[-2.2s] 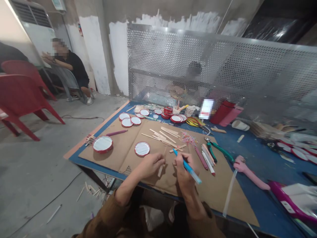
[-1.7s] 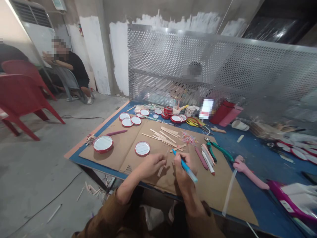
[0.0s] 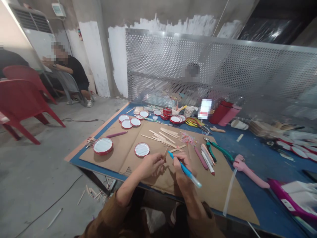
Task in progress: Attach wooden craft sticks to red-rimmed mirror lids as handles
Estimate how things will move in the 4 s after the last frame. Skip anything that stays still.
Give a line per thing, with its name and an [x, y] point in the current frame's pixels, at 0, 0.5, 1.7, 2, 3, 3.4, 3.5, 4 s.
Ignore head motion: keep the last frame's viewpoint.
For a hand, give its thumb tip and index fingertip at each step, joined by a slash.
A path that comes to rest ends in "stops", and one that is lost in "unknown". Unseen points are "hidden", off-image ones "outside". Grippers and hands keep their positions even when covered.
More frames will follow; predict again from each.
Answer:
blue marker pen: [184, 169] [192, 125] [203, 154] [196, 172] [187, 175] [186, 175] [189, 174] [185, 173]
wooden craft stick: [165, 157] [160, 153] [164, 155] stops
right hand: [184, 158]/[182, 158] [190, 120]/[189, 125] [191, 142]/[193, 143] [185, 158]/[184, 158] [179, 160]/[178, 157] stops

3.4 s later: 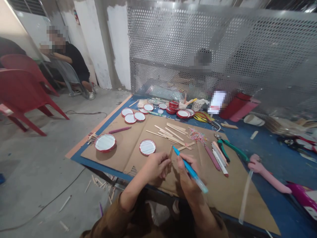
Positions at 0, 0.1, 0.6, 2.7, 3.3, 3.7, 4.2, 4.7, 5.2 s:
blue marker pen: [190, 170] [193, 169] [190, 169] [71, 232] stops
mauve marker pen: [120, 130] [120, 130] [120, 130] [120, 130] [154, 139] [198, 150] [196, 164] stops
right hand: [188, 160]/[188, 157] [191, 160]/[190, 156] [188, 161]/[188, 158] [135, 136]/[136, 138] [134, 119]/[134, 118] [214, 147]/[212, 146] [205, 166]/[201, 161] [201, 167]/[199, 162] [200, 167]/[198, 161]

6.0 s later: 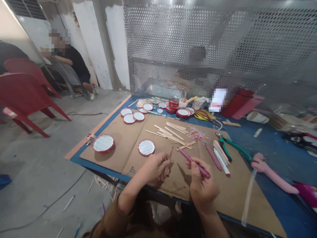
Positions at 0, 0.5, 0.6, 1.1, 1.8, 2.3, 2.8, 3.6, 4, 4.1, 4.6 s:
mauve marker pen: [194, 163] [189, 165] [190, 163] [190, 163] [191, 164] [194, 163] [139, 186] hidden hidden hidden [83, 206]
white marker with red end: [222, 163] [222, 163] [222, 163] [222, 163] [222, 163] [222, 163] [222, 163] [222, 163] [222, 163] [222, 163] [201, 158]
right hand: [200, 166]/[199, 160] [196, 167]/[194, 161] [196, 165]/[195, 160] [197, 165]/[196, 160] [198, 166]/[197, 160] [200, 165]/[199, 160] [151, 198]/[146, 188] [222, 168]/[221, 170] [228, 158]/[228, 161] [229, 159]/[229, 161] [214, 152]/[212, 146]

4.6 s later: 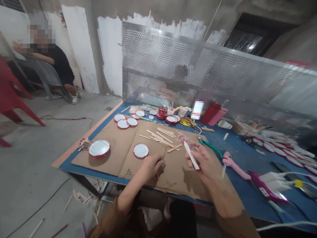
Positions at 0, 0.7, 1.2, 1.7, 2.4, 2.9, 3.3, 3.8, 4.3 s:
white marker with red end: [191, 155] [181, 161] [182, 160] [180, 159] [181, 159] [179, 158] [179, 159] stops
right hand: [199, 151]/[198, 147] [187, 156]/[184, 157] [184, 158]/[183, 156] [182, 159]/[182, 157] [184, 157]/[183, 157] [182, 158]/[182, 156] [182, 158]/[182, 156] [182, 158]/[182, 157] [182, 159]/[180, 159]

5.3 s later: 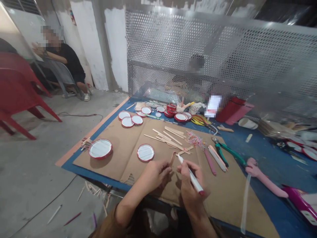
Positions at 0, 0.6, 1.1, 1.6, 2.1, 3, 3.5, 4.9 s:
white marker with red end: [191, 175] [191, 171] [188, 168] [190, 175] [190, 177] [189, 175] [191, 177] [187, 178]
right hand: [194, 166]/[194, 164] [193, 163]/[193, 160] [194, 159]/[191, 157] [194, 167]/[193, 165] [190, 169]/[191, 167] [190, 169]/[191, 166] [191, 169]/[191, 167] [188, 170]/[189, 167]

